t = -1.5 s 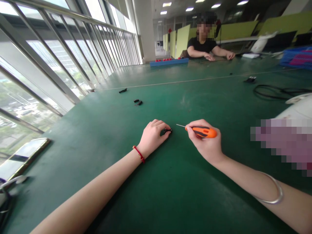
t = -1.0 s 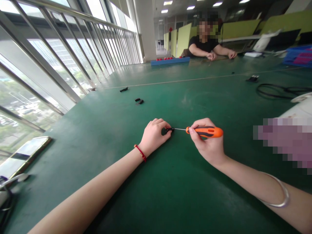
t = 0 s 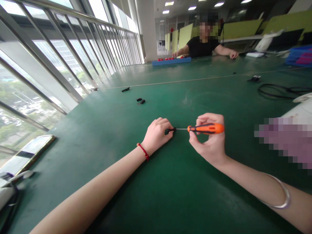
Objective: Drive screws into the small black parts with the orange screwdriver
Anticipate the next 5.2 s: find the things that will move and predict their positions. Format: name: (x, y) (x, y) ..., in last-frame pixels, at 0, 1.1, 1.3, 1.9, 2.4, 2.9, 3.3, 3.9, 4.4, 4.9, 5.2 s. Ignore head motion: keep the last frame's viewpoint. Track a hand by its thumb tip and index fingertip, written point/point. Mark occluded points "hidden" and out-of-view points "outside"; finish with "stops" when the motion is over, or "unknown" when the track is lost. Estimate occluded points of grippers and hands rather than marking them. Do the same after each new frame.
orange and black screwdriver: (205, 129) (210, 140) (200, 130) (192, 131) (188, 136) (192, 130) stops
small black plastic part: (172, 130) (171, 130) (173, 129) (175, 130) (175, 132) (175, 130) (111, 125) (82, 132) stops
left hand: (171, 132)/(172, 132) (172, 131)/(172, 132) (173, 130)/(173, 130) (173, 130)/(174, 130) (175, 135)/(175, 135) (175, 134)/(175, 134) (113, 128)/(111, 128) (83, 133)/(79, 132) stops
right hand: (189, 132)/(198, 121) (191, 130)/(191, 134) (188, 126)/(186, 126) (182, 133)/(180, 129) (180, 135)/(178, 134) (185, 131)/(181, 129) (186, 133)/(181, 130) stops

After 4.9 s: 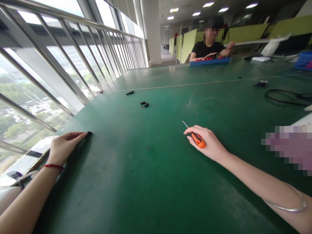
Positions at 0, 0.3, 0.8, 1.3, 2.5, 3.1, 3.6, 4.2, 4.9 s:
orange and black screwdriver: (196, 138) (196, 138) (197, 138) (204, 138) (211, 141) (211, 140) (210, 135) (209, 141) (210, 143)
small black plastic part: (88, 133) (88, 133) (88, 134) (168, 128) (174, 132) stops
left hand: (89, 135)/(85, 135) (89, 135)/(85, 135) (90, 136)/(86, 135) (169, 131)/(168, 129) (175, 134)/(175, 133) stops
right hand: (190, 139)/(185, 137) (190, 138)/(185, 137) (189, 138)/(185, 136) (194, 136)/(195, 134) (195, 135)/(197, 138) (194, 135)/(202, 131) (195, 137)/(205, 127) (194, 136)/(198, 132) (194, 136)/(197, 133)

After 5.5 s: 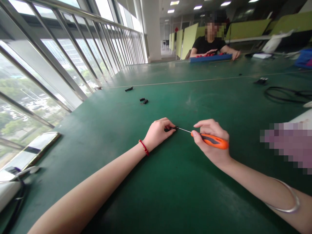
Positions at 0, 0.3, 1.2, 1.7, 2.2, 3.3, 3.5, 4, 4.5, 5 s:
orange and black screwdriver: (209, 139) (209, 134) (207, 138) (208, 138) (209, 139) (206, 131) (209, 139) (207, 130) (209, 140) (206, 127)
right hand: (193, 133)/(196, 128) (194, 133)/(201, 123) (193, 133)/(197, 128) (193, 134)/(200, 123) (193, 132)/(196, 128) (194, 133)/(200, 122) (192, 133)/(195, 126) (193, 133)/(201, 121) (192, 133)/(195, 126) (193, 133)/(199, 124)

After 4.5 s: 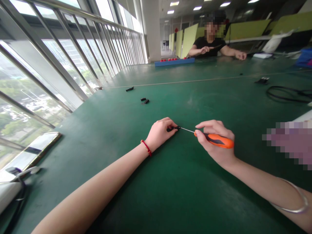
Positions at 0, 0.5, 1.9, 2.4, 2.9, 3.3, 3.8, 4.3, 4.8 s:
orange and black screwdriver: (213, 139) (210, 126) (209, 137) (207, 125) (208, 138) (209, 137) (209, 136) (208, 133) (211, 135)
right hand: (195, 132)/(199, 125) (197, 132)/(202, 123) (193, 132)/(199, 124) (196, 132)/(203, 120) (193, 133)/(197, 124) (195, 132)/(199, 125) (195, 133)/(201, 122) (197, 130)/(197, 129) (198, 132)/(200, 131)

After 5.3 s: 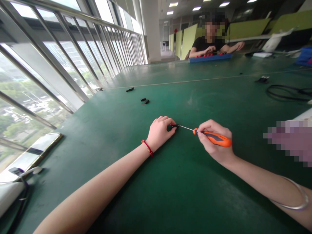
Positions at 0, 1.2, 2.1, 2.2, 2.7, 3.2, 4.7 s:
orange and black screwdriver: (211, 136) (212, 135) (209, 135) (207, 128) (208, 135) (210, 134) (192, 101)
right hand: (199, 134)/(200, 136) (199, 130)/(201, 135) (195, 131)/(199, 125) (195, 132)/(201, 122) (194, 132)/(199, 124) (194, 130)/(201, 123) (186, 100)/(189, 97)

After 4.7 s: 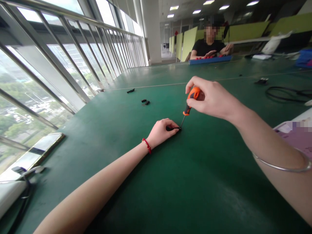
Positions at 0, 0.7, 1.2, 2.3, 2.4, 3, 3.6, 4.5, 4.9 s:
orange and black screwdriver: (191, 102) (192, 105) (191, 103) (193, 104) (193, 104) (193, 105) (196, 123) (196, 132) (191, 135)
small black plastic part: (176, 129) (176, 129) (177, 129) (177, 129) (176, 128) (177, 129) (177, 130) (181, 133) (182, 134)
left hand: (178, 130)/(180, 130) (177, 131)/(177, 130) (177, 130)/(178, 130) (177, 130)/(178, 130) (177, 130)/(178, 130) (177, 130)/(178, 130) (178, 130)/(179, 130) (180, 138)/(181, 135) (180, 138)/(181, 135)
right hand: (185, 101)/(188, 98) (184, 100)/(190, 101) (185, 102)/(188, 100) (187, 103)/(188, 98) (186, 101)/(190, 100) (185, 101)/(190, 100) (190, 124)/(188, 122) (191, 136)/(187, 133) (186, 138)/(184, 135)

